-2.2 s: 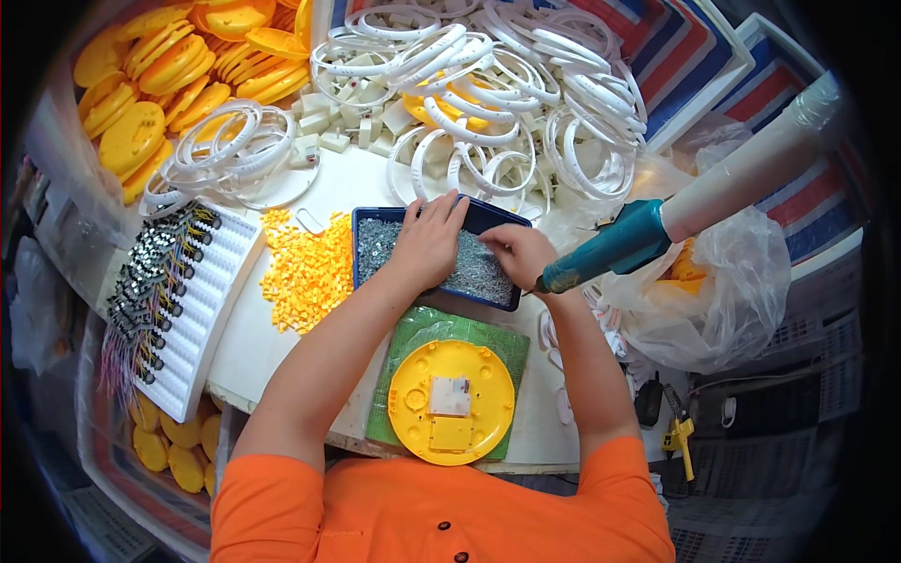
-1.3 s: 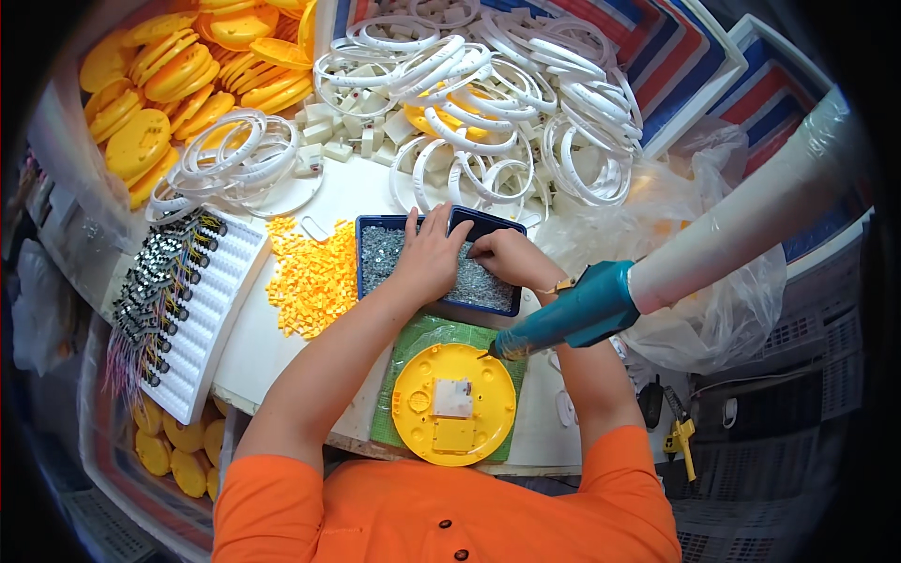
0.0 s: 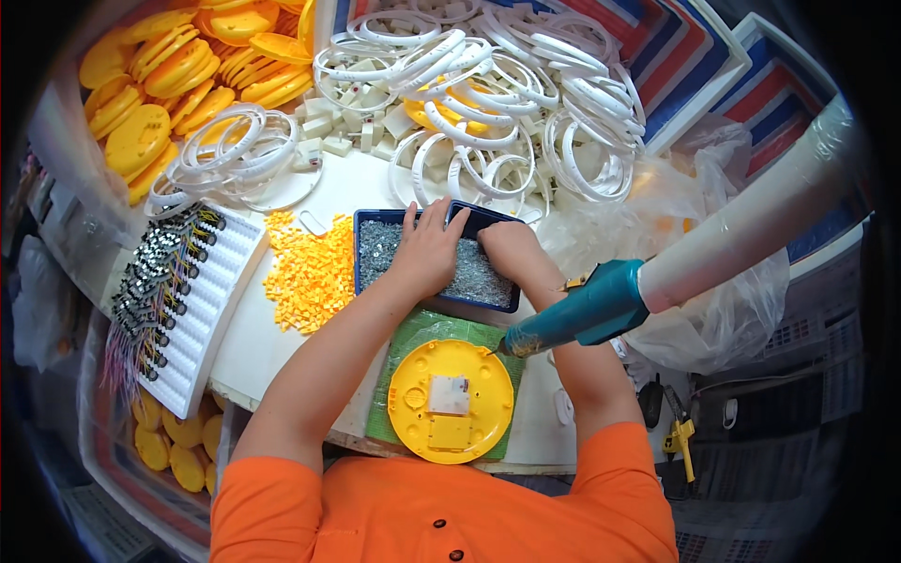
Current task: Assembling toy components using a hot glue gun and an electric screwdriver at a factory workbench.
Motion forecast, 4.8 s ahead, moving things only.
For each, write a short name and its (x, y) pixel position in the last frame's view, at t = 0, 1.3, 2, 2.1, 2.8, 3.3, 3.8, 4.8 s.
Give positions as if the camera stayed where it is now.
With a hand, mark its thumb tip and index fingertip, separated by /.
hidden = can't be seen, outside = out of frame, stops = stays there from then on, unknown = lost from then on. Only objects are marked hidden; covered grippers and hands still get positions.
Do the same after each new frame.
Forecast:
left hand: (441, 245)/(461, 208) (444, 243)/(458, 208) (446, 240)/(458, 207) (442, 240)/(457, 209) (449, 284)/(453, 267) (459, 273)/(455, 266) (409, 344)/(411, 338) (427, 378)/(429, 370)
right hand: (490, 244)/(487, 245) (490, 264)/(482, 259) (499, 276)/(498, 271) (500, 264)/(495, 256) (483, 266)/(469, 257) (480, 277)/(486, 268) (477, 377)/(482, 369) (466, 379)/(468, 373)

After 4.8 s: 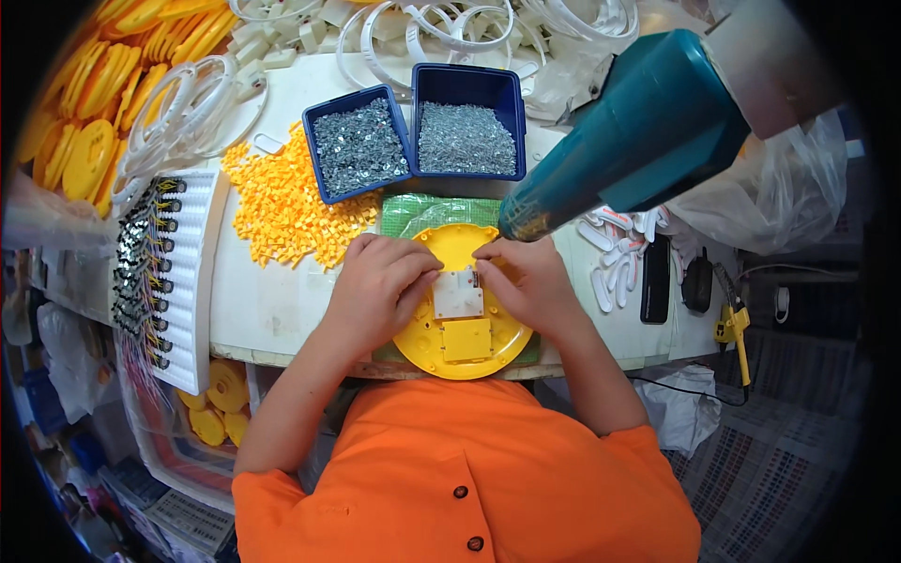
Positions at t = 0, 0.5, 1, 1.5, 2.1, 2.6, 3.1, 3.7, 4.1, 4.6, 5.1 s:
teal electric screwdriver: (633, 134) (633, 134) (633, 134) (633, 134) (633, 134) (633, 134) (530, 114) (585, 313) (617, 328) (612, 331) (620, 260)
left hand: (432, 279)/(433, 269) (453, 150)/(449, 142) (420, 252)/(415, 244) (431, 320)/(431, 314) (414, 346)/(401, 329) unknown
right hand: (482, 272)/(483, 264) (480, 150)/(485, 139) (511, 220)/(515, 212) (487, 321)/(489, 313) (535, 251)/(538, 236) (553, 156)/(591, 108) (605, 194)/(486, 125) (613, 326)/(510, 268) (643, 359)/(522, 281) (619, 327)/(506, 283) (661, 291)/(523, 195)

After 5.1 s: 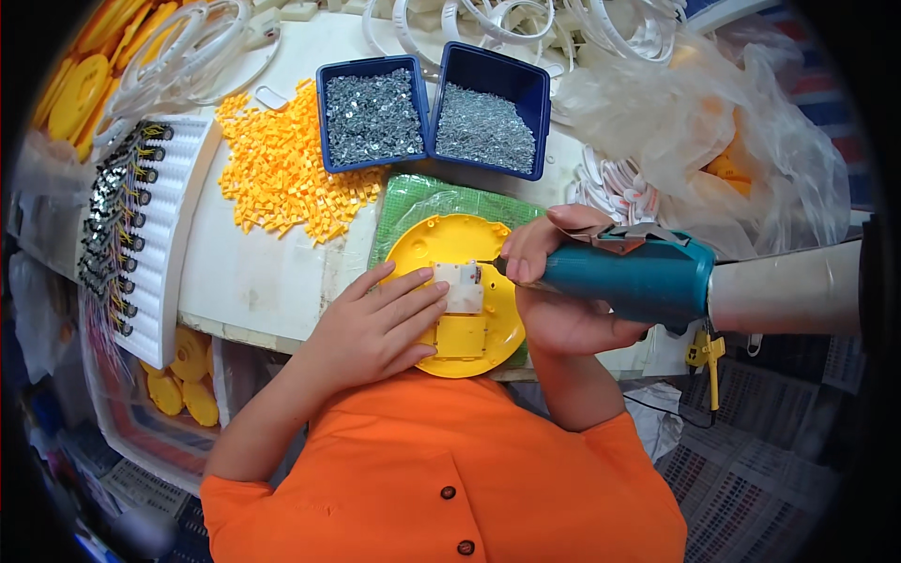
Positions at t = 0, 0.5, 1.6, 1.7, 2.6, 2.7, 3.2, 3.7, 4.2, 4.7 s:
teal electric screwdriver: (622, 276) (604, 262) (541, 258) (527, 267) (379, 435) (357, 442) (670, 264) (648, 111) stops
yellow round toy housing with white gearbox: (458, 296) (458, 296) (458, 296) (458, 296) (458, 296) (458, 296) (458, 296) (457, 295) (456, 297) (439, 307)
right hand: (673, 315)/(558, 200) (660, 301)/(534, 201) (615, 283)/(478, 213) (592, 278)/(463, 222) (556, 390)/(449, 314) (560, 402)/(452, 321) (573, 272)/(553, 199) (479, 284)/(474, 260) (473, 281)/(466, 263) (453, 310)/(437, 288)

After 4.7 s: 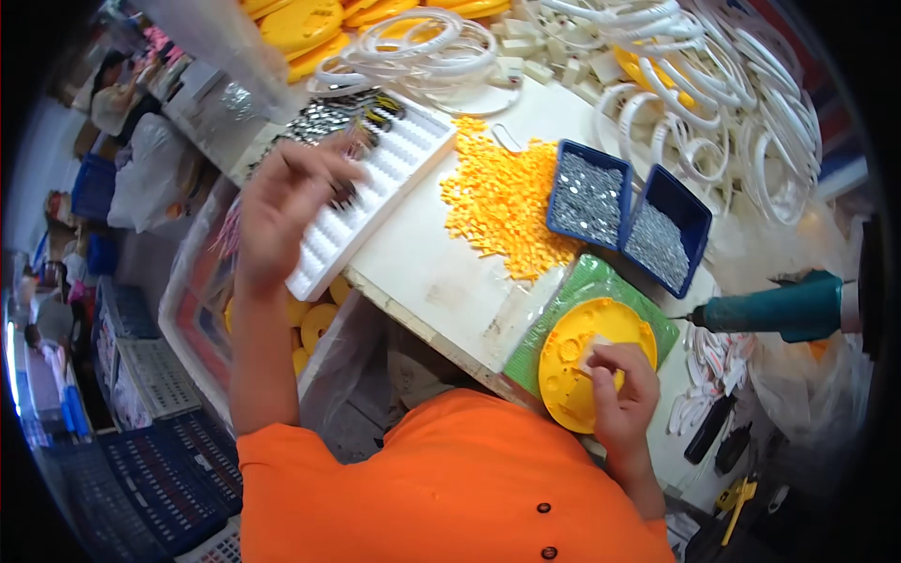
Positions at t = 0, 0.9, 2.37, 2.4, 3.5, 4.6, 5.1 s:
teal electric screwdriver: (777, 308) (777, 308) (713, 320) (712, 321) (711, 363) (687, 342) (665, 352)
small round speaker with wires: (342, 194) (570, 349) stops
left hand: (328, 195)/(329, 187) (534, 356)/(547, 347) (567, 205)/(572, 191) (567, 208)/(572, 194) (573, 355)/(582, 346) (565, 354)/(579, 306) (565, 356)/(581, 304)
right hand: (596, 371)/(592, 350) (571, 363)/(578, 350) (723, 357)/(679, 275) (724, 357)/(678, 274) (743, 392)/(672, 290) (718, 378)/(651, 283) (698, 369)/(615, 303)

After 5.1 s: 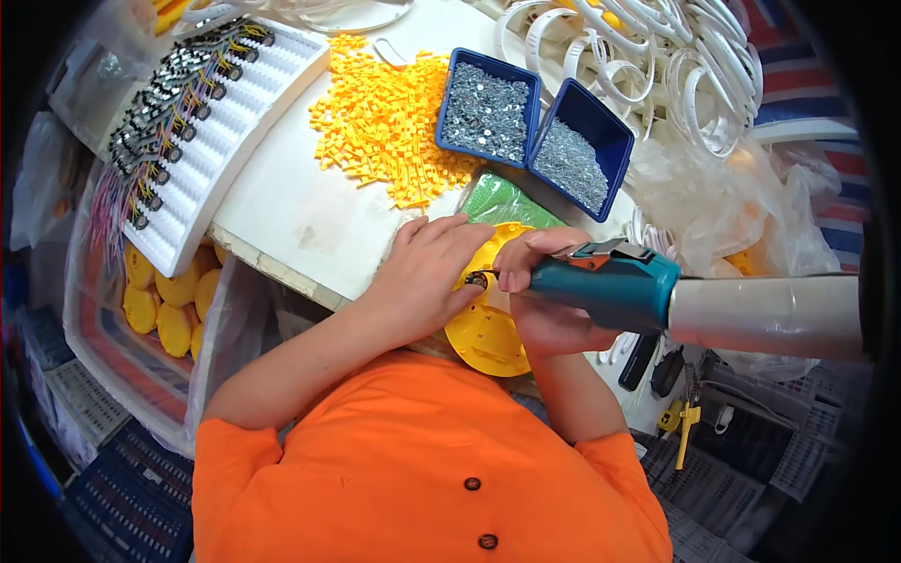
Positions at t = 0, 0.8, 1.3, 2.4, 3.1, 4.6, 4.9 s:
teal electric screwdriver: (600, 286) (641, 307) (647, 299) (649, 314) (632, 315) (718, 182) (718, 182)
yellow round toy housing with white gearbox: (504, 300) (504, 300) (504, 300) (504, 300) (504, 300) (512, 282) (512, 275)
left hand: (476, 292)/(490, 233) (464, 115)/(461, 106) (479, 281)/(484, 271) (477, 314)/(496, 270) (474, 331)/(486, 276) (406, 301)/(428, 292) (420, 249)/(436, 235)
right hand: (643, 307)/(535, 229) (684, 342)/(605, 245) (686, 337)/(603, 226) (685, 354)/(611, 244) (663, 348)/(588, 249) (561, 325)/(582, 303) (568, 307)/(584, 286)

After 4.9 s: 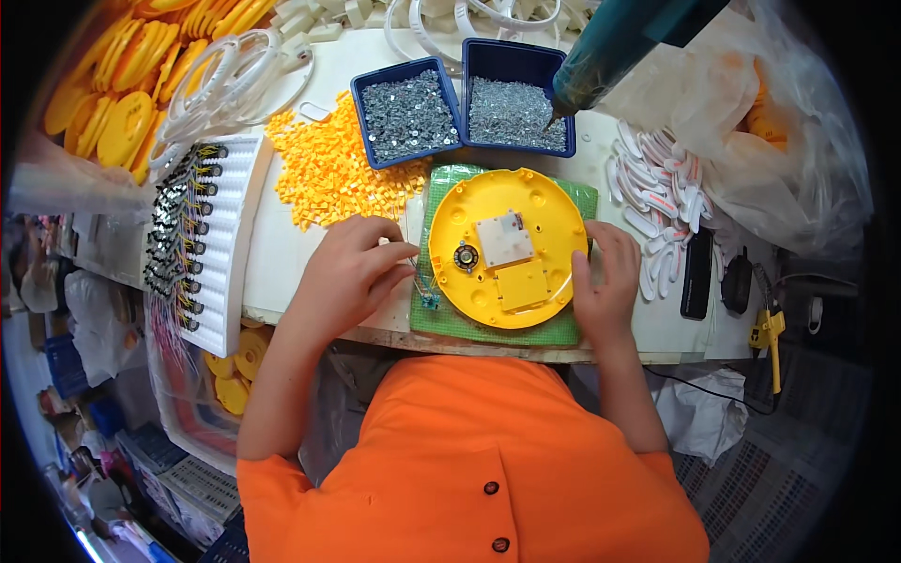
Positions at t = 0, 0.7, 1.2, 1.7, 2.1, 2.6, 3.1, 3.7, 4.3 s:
yellow soldering gun: (769, 329) (769, 329) (786, 367) (637, 306) (579, 311) (570, 314) (537, 319) (523, 322) (552, 320)
left hand: (401, 263)/(407, 245) (375, 286)/(381, 282) (462, 290)/(453, 277) (470, 322)/(471, 314) (472, 288)/(473, 280) (470, 276)/(467, 275) stops
right hand: (583, 256)/(588, 227) (743, 340)/(742, 333) (786, 379)/(783, 379) (644, 327)/(660, 294) (590, 337)/(605, 306) (583, 344)/(606, 318) (558, 351)/(571, 327) (556, 357)/(554, 331) (573, 358)/(592, 325)

